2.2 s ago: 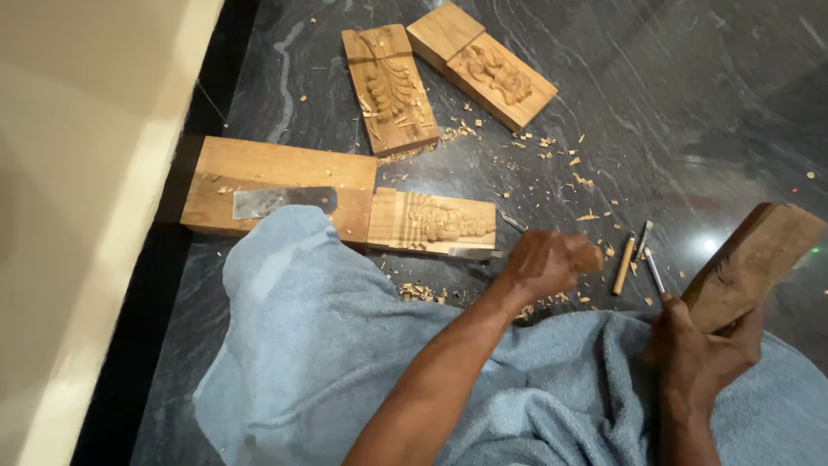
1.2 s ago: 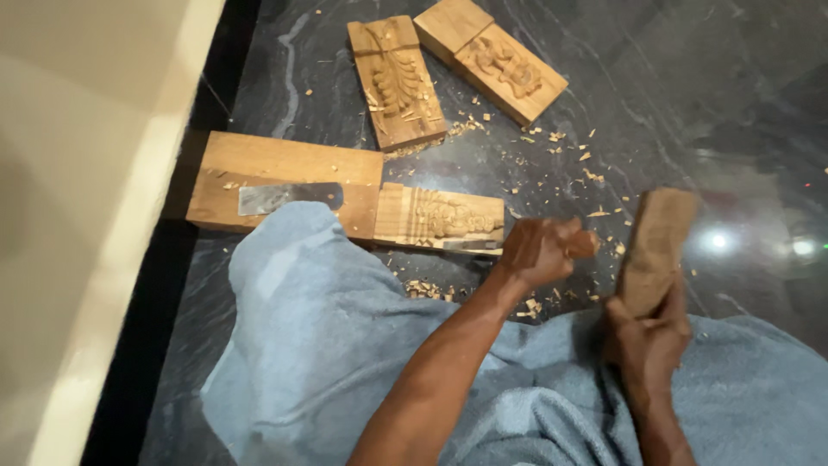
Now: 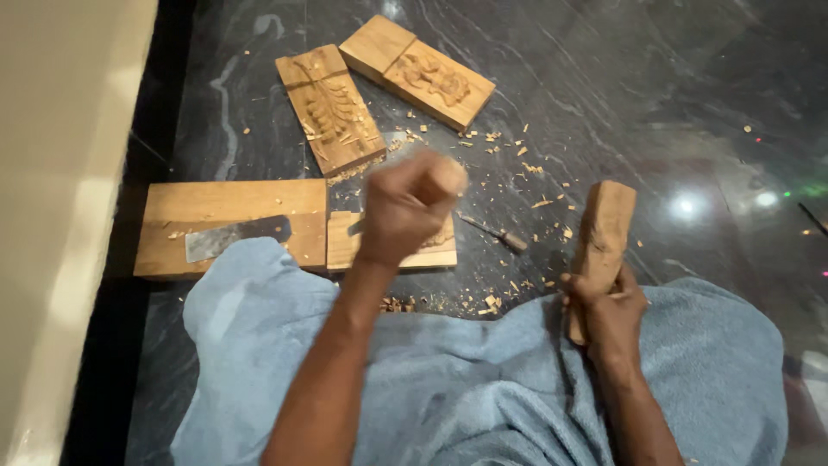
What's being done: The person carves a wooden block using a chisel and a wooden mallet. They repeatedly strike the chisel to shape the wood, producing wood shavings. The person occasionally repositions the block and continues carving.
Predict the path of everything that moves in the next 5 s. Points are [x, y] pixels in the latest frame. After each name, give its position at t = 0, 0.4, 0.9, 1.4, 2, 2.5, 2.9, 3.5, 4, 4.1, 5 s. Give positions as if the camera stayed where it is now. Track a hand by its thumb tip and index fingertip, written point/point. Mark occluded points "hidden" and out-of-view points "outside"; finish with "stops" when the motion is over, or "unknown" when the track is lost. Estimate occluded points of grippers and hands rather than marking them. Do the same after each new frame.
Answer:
wide chisel with wooden handle: [411, 197] [375, 211] [514, 237] [556, 241] [550, 225] [548, 224] [457, 188] [440, 179] [445, 181] [449, 181] [477, 180]
wooden club mallet: [600, 256] [547, 268] [648, 235] [741, 239] [731, 226] [723, 227] [719, 225] [722, 231] [715, 232] [713, 229] [544, 124]
left hand: [464, 186]/[454, 175] [419, 199]/[403, 192] [566, 231]/[556, 217] [601, 241]/[597, 230] [601, 216]/[590, 208] [597, 212]/[587, 202] [494, 190]/[485, 178] [473, 164]/[468, 167] [473, 172]/[471, 173] [474, 174]/[474, 174] [502, 183]/[498, 175]
right hand: [569, 278]/[584, 259] [531, 300]/[547, 265] [611, 265]/[631, 252] [696, 252]/[710, 246] [684, 246]/[704, 236] [676, 251]/[696, 241] [671, 250]/[690, 244] [673, 256]/[691, 247] [668, 256]/[686, 246] [665, 256]/[682, 247] [574, 189]/[586, 100]

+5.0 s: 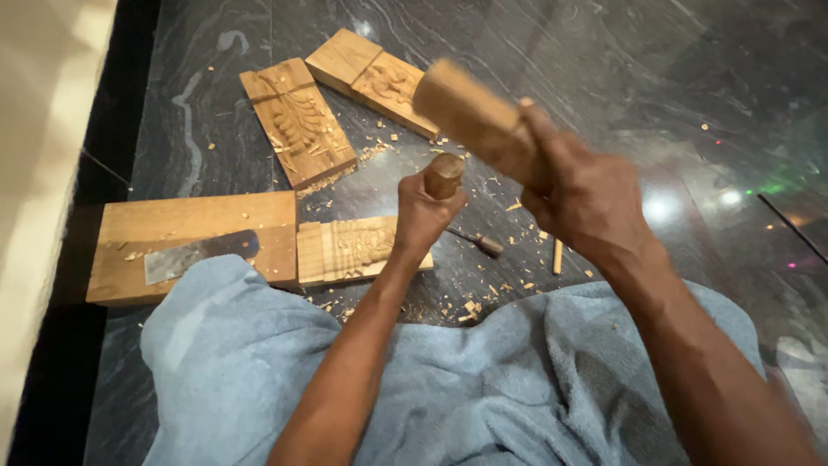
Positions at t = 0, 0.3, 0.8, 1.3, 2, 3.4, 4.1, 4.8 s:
wide chisel with wooden handle: [437, 190] [436, 194] [517, 231] [501, 223] [495, 220] [486, 213] [489, 225] [512, 266]
wooden club mallet: [492, 132] [541, 149] [705, 218] [685, 215] [677, 213] [586, 200] [586, 210] [631, 253]
left hand: [462, 191]/[458, 184] [462, 183]/[458, 174] [566, 226]/[557, 203] [530, 218]/[533, 203] [528, 203]/[527, 195] [512, 196]/[512, 185] [524, 222]/[522, 205] [540, 286]/[553, 272]
right hand: [527, 194]/[528, 108] [561, 216]/[583, 132] [654, 243]/[678, 232] [642, 241]/[660, 232] [639, 239]/[653, 230] [569, 243]/[592, 206] [569, 250]/[580, 229] [586, 295]/[616, 270]

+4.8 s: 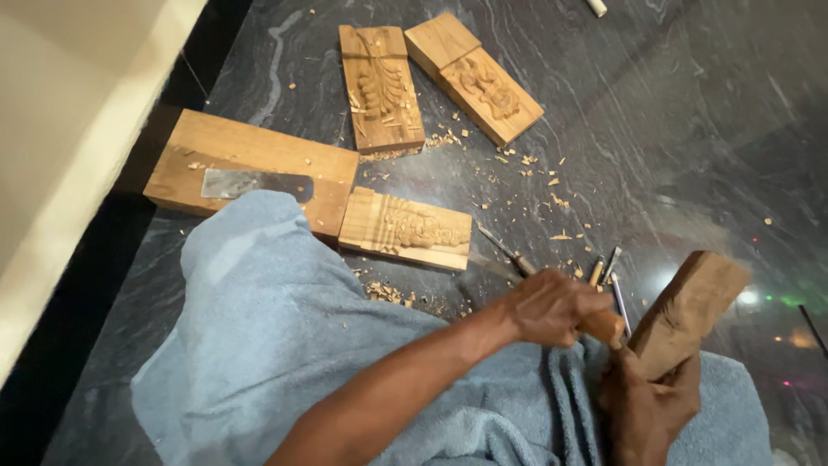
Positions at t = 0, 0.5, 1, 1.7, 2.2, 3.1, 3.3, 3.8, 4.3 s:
wide chisel with wooden handle: [550, 295] [530, 281] [525, 278] [543, 274] [537, 254] [528, 276] [526, 286] [545, 282] [544, 268]
wooden club mallet: [681, 320] [690, 332] [617, 330] [702, 347] [643, 294] [641, 320] [636, 333] [737, 370] [690, 322]
left hand: [572, 322]/[591, 313] [559, 307]/[575, 296] [553, 307]/[568, 302] [584, 284]/[585, 279] [578, 256]/[579, 248] [562, 295]/[573, 286] [556, 311]/[566, 304] [588, 296]/[598, 293] [590, 277]/[582, 268]
right hand: [621, 346]/[657, 331] [626, 359]/[670, 341] [571, 368]/[615, 338] [641, 370]/[689, 353] [603, 317]/[633, 297] [587, 341]/[631, 320] [584, 356]/[619, 342] [668, 389]/[712, 382] [635, 345]/[682, 327]

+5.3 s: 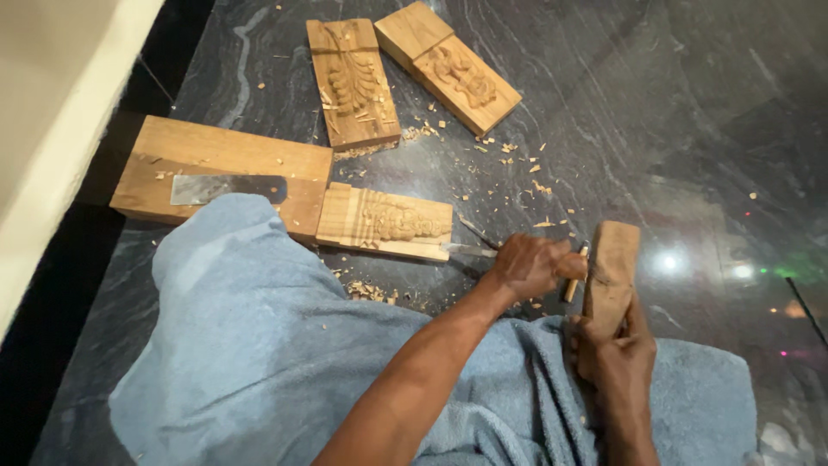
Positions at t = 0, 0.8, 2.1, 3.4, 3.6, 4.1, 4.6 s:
wide chisel with wooden handle: [520, 258] [531, 267] [524, 263] [521, 263] [510, 259] [539, 278] [504, 262]
wooden club mallet: [608, 285] [678, 294] [633, 289] [609, 289] [597, 290] [709, 303] [607, 290]
left hand: [560, 266]/[563, 258] [572, 274]/[580, 271] [568, 264]/[565, 258] [569, 266]/[562, 262] [561, 262]/[562, 259] [590, 285]/[596, 281] [551, 269]/[551, 262]
right hand: [578, 319]/[599, 294] [622, 311]/[663, 300] [596, 316]/[625, 294] [580, 320]/[607, 292] [575, 324]/[600, 290] [642, 317]/[681, 313] [582, 328]/[617, 286]

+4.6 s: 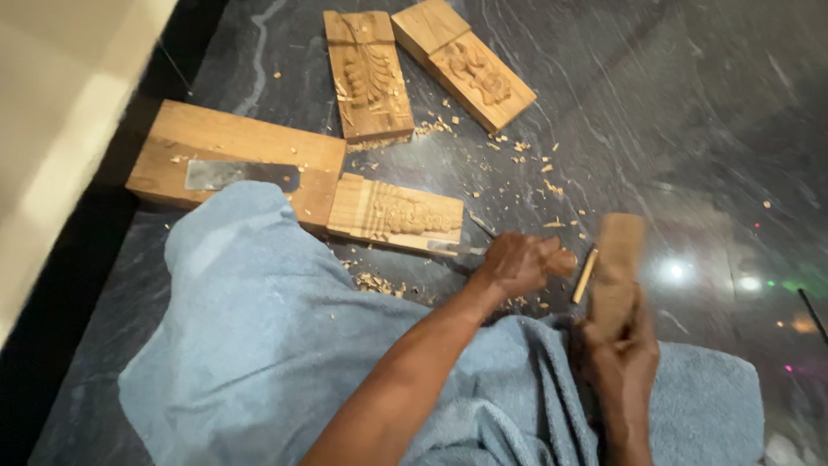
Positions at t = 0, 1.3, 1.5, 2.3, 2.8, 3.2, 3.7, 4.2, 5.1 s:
wide chisel with wooden handle: [510, 255] [502, 249] [489, 251] [345, 152] [509, 204] [658, 230] [613, 223] [503, 227] [527, 221]
wooden club mallet: [615, 282] [621, 274] [605, 278] [533, 260] [579, 247] stops
pale wooden block with tower carving: [396, 215] [396, 215] [396, 215] [396, 215] [396, 215] [409, 214] [415, 121] [417, 219] [419, 211]
left hand: [557, 263]/[557, 256] [550, 259]/[546, 250] [541, 256]/[536, 250] [389, 128]/[378, 125] [558, 205]/[549, 177] [401, 262]/[434, 185] [412, 102]/[390, 94] [413, 221]/[410, 230] [429, 250]/[439, 184]
right hand: [587, 320]/[624, 280] [575, 318]/[601, 284] [565, 321]/[593, 285] [533, 298]/[547, 266] [491, 252]/[506, 241] [626, 223]/[606, 233] [565, 230]/[575, 222] [486, 243]/[505, 225] [513, 237]/[523, 235]

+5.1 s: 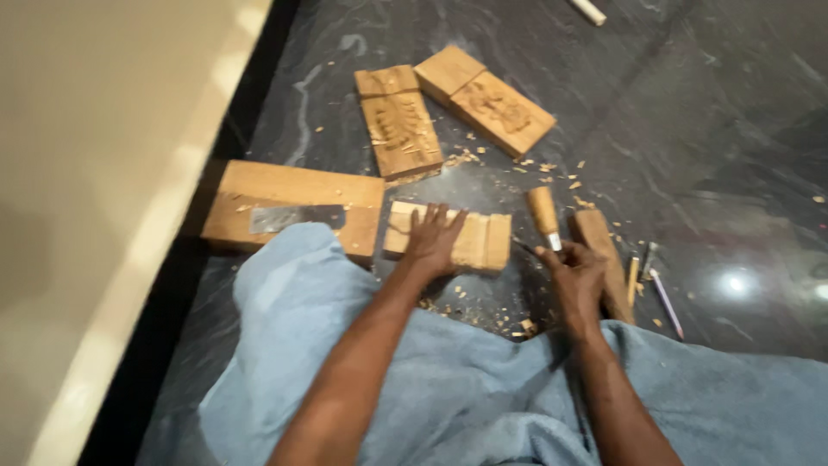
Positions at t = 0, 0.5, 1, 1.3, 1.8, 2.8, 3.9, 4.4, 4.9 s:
wide chisel with wooden handle: [552, 236] [553, 238] [537, 228] [543, 224] [524, 275] [469, 242] [498, 266] stops
wooden club mallet: [603, 261] [603, 261] [603, 261] [603, 261] [600, 247] [609, 243] [645, 294] [627, 289] [621, 283]
left hand: [462, 274]/[464, 211] [444, 265]/[451, 218] [557, 260]/[499, 196] [580, 220]/[552, 186] [566, 296]/[572, 240] [509, 238]/[505, 210] [535, 264]/[535, 255] [538, 269]/[543, 257] [533, 269]/[546, 246]
right hand: [541, 252]/[551, 249] [546, 252]/[553, 250] [547, 255]/[545, 240] [571, 270]/[571, 255] [602, 264]/[604, 241] [609, 263]/[624, 269] [609, 344]/[645, 317] [590, 325]/[622, 310] [590, 325]/[621, 308]

